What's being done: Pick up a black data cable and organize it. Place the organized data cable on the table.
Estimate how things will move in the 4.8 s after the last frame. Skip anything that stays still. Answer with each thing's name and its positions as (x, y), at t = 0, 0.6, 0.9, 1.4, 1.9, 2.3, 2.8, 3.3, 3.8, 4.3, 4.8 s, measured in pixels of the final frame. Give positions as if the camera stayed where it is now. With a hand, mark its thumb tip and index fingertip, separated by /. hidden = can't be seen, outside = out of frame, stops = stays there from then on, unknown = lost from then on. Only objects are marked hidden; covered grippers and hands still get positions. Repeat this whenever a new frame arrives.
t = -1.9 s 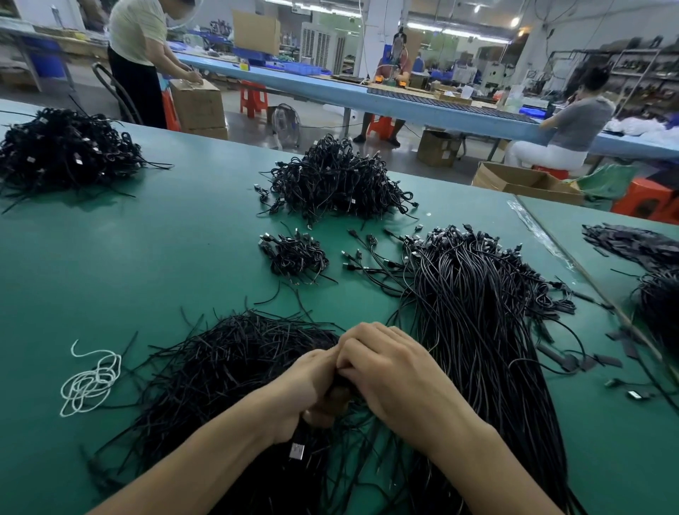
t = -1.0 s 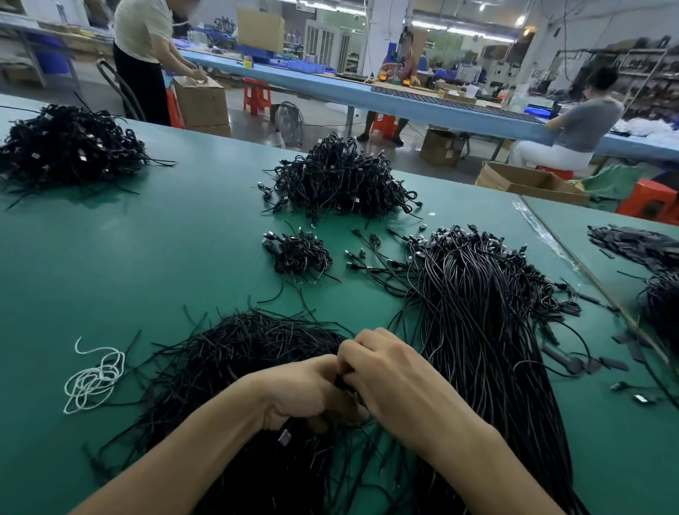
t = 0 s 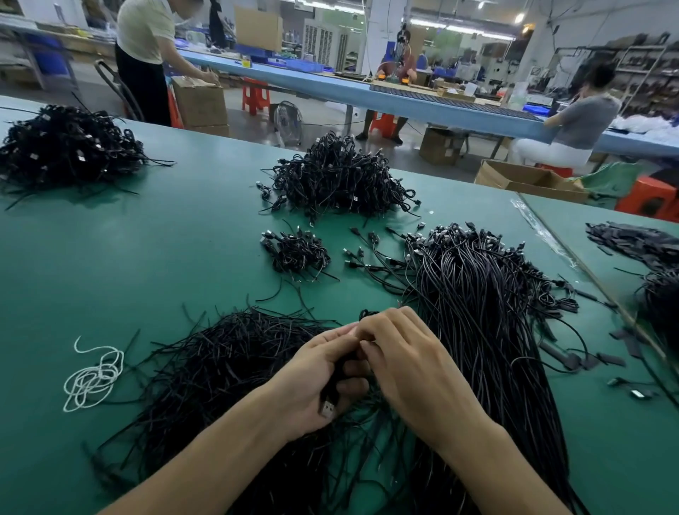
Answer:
black USB data cable: (338, 374) (372, 328) (371, 323) (367, 347) (355, 335) (357, 353) (357, 325) (320, 280) (313, 254) hidden hidden
left hand: (368, 331)/(379, 338) (372, 338)/(372, 332) (362, 322)/(383, 305) (360, 311)/(374, 340) (345, 327)/(351, 318) (372, 329)/(360, 321) (337, 323)/(356, 319) (333, 277)/(324, 265) (311, 260)/(314, 244) (366, 302)/(376, 300) (362, 312)/(371, 304)
right hand: (366, 349)/(360, 341) (377, 325)/(392, 320) (374, 328)/(396, 325) (358, 339)/(394, 332) (359, 342)/(389, 340) (360, 332)/(395, 335) (363, 331)/(389, 334) (409, 322)/(416, 299) (430, 315)/(437, 308) (431, 318)/(432, 309) (411, 310)/(412, 318)

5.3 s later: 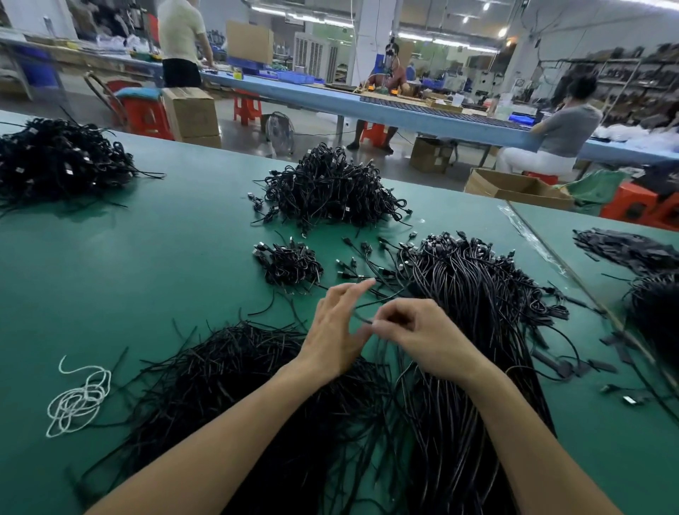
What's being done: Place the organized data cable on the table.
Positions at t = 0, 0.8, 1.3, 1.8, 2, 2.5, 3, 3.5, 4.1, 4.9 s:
black USB data cable: (368, 322) (374, 306) (338, 332) (346, 343) (327, 345) (352, 342) (319, 317) (351, 352) (340, 370) (298, 339)
left hand: (368, 322)/(373, 278) (364, 300)/(344, 334) (334, 269)/(349, 302) (357, 307)/(351, 369) (347, 286)/(333, 330) (362, 316)/(366, 352) (311, 260)/(341, 269) (372, 317)/(347, 362) (365, 316)/(384, 361) (295, 288)/(297, 330)
right hand: (369, 324)/(372, 331) (392, 321)/(388, 284) (351, 332)/(346, 354) (358, 320)/(368, 333) (365, 312)/(357, 340) (355, 340)/(366, 350) (337, 350)/(334, 371) (362, 344)/(374, 344) (357, 330)/(367, 335) (329, 409)/(331, 403)

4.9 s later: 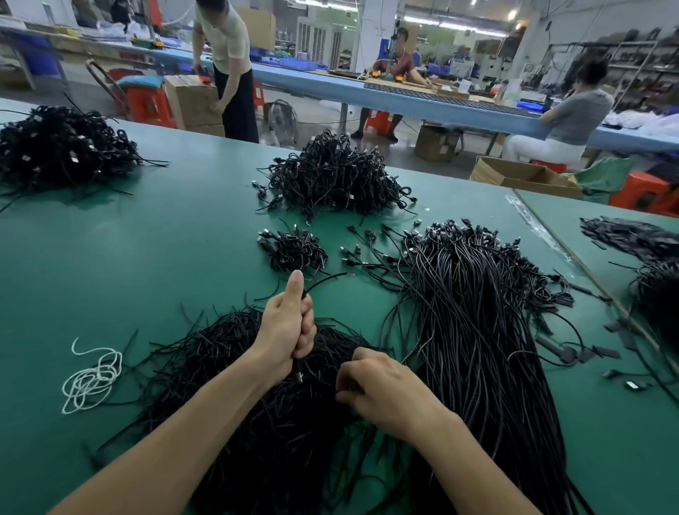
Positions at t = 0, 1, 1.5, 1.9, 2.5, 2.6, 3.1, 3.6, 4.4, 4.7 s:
black USB data cable: (304, 322) (330, 308) (330, 370) (330, 361) (302, 401) (305, 400) (343, 352) (374, 303) (369, 321) (365, 317)
left hand: (301, 272)/(303, 312) (322, 266)/(368, 272) (355, 336)/(357, 355) (365, 308)/(349, 353) (364, 388)/(358, 371) (362, 380)/(358, 369) (368, 328)/(376, 320) (378, 311)/(382, 317) (370, 302)/(371, 301) (372, 332)/(371, 292)
right hand: (334, 390)/(336, 384) (353, 309)/(349, 303) (346, 354)/(343, 351) (348, 348)/(348, 351) (345, 343)/(334, 349) (347, 338)/(335, 342) (367, 319)/(367, 318) (381, 301)/(395, 303) (372, 320)/(397, 322) (374, 321)/(400, 325)

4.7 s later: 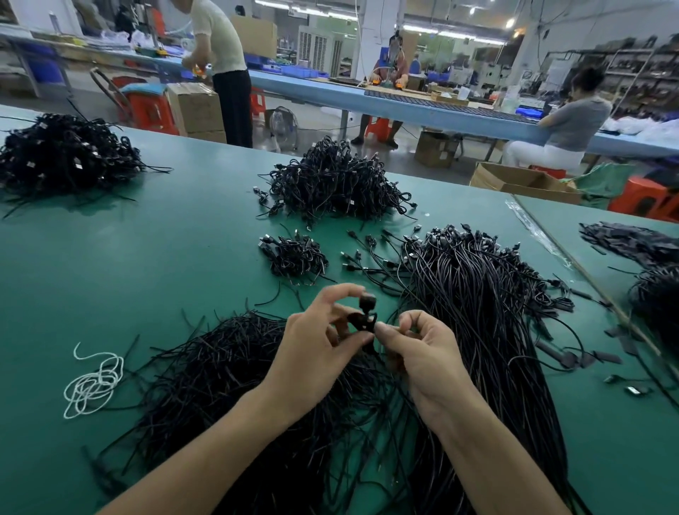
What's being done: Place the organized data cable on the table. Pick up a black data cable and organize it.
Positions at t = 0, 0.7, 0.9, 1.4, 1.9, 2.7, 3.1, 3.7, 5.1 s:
black USB data cable: (365, 322) (361, 326) (360, 326) (376, 329) (361, 322) (304, 238) (300, 248) hidden hidden
black USB data cable: hidden hidden hidden hidden hidden hidden hidden (379, 276) (327, 321)
left hand: (372, 337)/(371, 297) (335, 287)/(381, 319) (326, 280)/(371, 295) (379, 342)/(352, 321) (358, 329)/(363, 313) (307, 239)/(298, 210) (298, 254)/(308, 234) (345, 247)/(347, 272) (325, 265)/(352, 283)
right hand: (374, 326)/(400, 330) (365, 331)/(390, 332) (369, 330)/(396, 333) (380, 317)/(408, 325) (362, 327)/(388, 333) (419, 332)/(431, 304) (428, 330)/(433, 325) (421, 291)/(405, 298) (345, 350)/(351, 372)

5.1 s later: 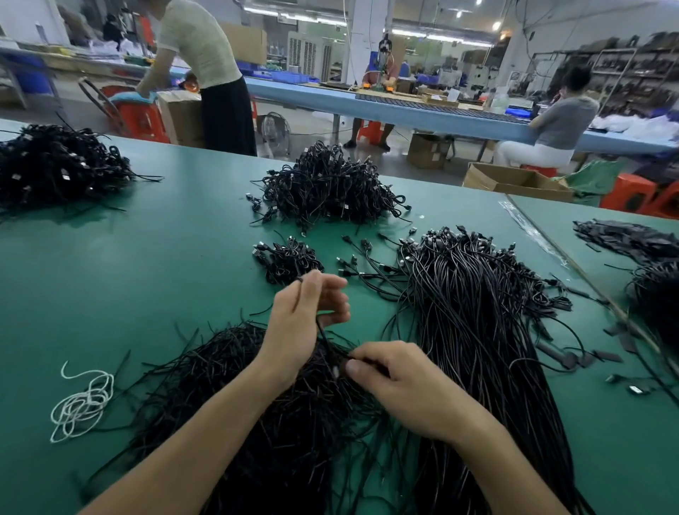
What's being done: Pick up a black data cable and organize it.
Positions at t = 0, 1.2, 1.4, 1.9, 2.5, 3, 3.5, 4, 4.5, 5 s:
black USB data cable: (323, 331) (326, 322) (310, 312) (343, 351) (334, 377) (286, 345) (289, 326) (333, 331) (329, 378) (325, 392)
left hand: (319, 274)/(347, 291) (333, 282)/(321, 335) (303, 258)/(340, 261) (365, 311)/(335, 364) (352, 311)/(382, 376) (285, 291)/(286, 337) (281, 287)/(296, 336) (327, 291)/(361, 311) (351, 327)/(345, 359) (364, 439)/(360, 411)
right hand: (342, 361)/(348, 383) (355, 304)/(348, 323) (328, 355)/(324, 370) (355, 338)/(364, 338) (341, 328)/(347, 330) (332, 383)/(358, 393) (386, 375)/(391, 390) (345, 338)/(335, 343) (352, 368)/(339, 360) (332, 375)/(331, 377)

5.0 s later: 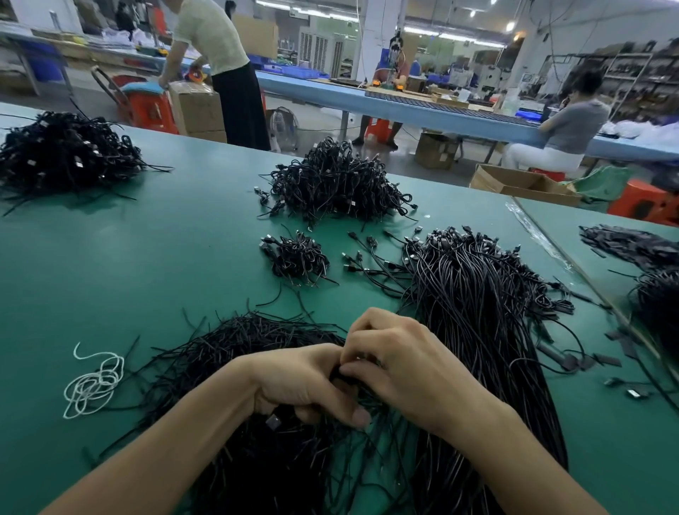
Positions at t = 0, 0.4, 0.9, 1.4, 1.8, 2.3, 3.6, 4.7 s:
black USB data cable: (331, 380) (340, 377) (370, 319) (368, 323) (373, 327) (353, 326) (355, 323) hidden
left hand: (368, 426)/(365, 400) (367, 406)/(364, 394) (378, 333)/(394, 318) (344, 305)/(363, 286) (378, 346)/(359, 329) (333, 280)/(355, 299) (356, 339)/(366, 295) (382, 306)/(403, 278)
right hand: (338, 364)/(337, 367) (344, 360)/(352, 359) (377, 311)/(390, 317) (369, 335)/(398, 335) (379, 324)/(409, 324) (360, 338)/(394, 337) (358, 335)/(378, 331) (400, 328)/(395, 327)

